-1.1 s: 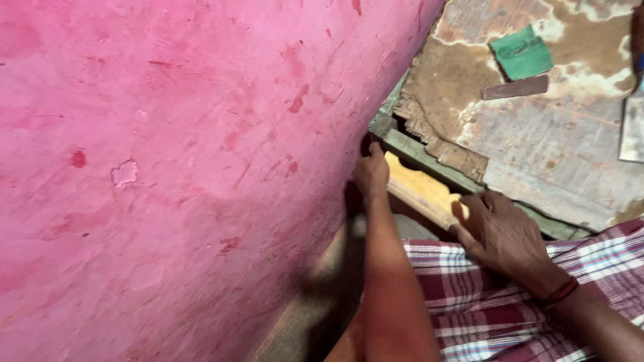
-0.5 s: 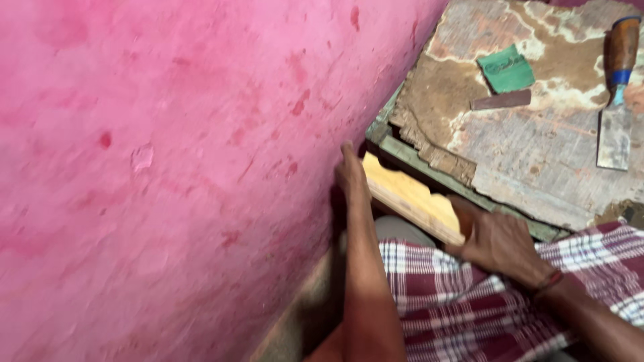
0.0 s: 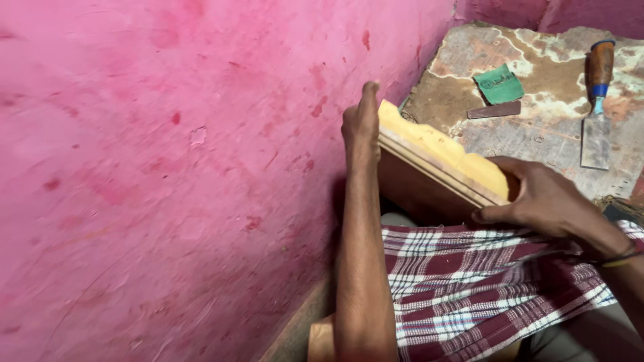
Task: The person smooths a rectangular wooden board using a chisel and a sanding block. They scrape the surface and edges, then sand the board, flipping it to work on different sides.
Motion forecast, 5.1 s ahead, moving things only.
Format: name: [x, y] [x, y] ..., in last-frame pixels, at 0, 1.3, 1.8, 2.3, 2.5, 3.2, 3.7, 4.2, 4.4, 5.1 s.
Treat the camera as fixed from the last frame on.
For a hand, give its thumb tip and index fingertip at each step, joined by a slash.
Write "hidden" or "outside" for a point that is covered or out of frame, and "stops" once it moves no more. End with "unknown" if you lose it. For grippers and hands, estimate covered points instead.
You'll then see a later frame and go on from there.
rectangular wooden board with carved feet: [433, 176] [494, 138] [514, 81] [520, 42] [512, 43] [519, 61] [516, 64] [528, 56] [527, 59] [521, 104]
right hand: [474, 222]/[489, 167] [557, 181]/[594, 110] [541, 140]/[601, 101] [524, 139]/[580, 115] [524, 131]/[580, 97] [520, 134]/[579, 95] [569, 129]/[599, 110] [585, 133]/[623, 114] [603, 124]/[625, 114] [629, 122]/[623, 125]

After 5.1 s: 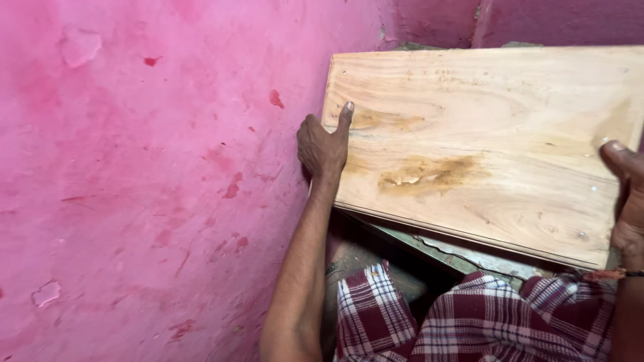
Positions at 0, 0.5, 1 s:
left hand: [355, 109]/[321, 124] [362, 116]/[330, 130] [367, 129]/[331, 125]
right hand: [607, 160]/[601, 159] [588, 163]/[584, 156] [585, 162]/[579, 150]

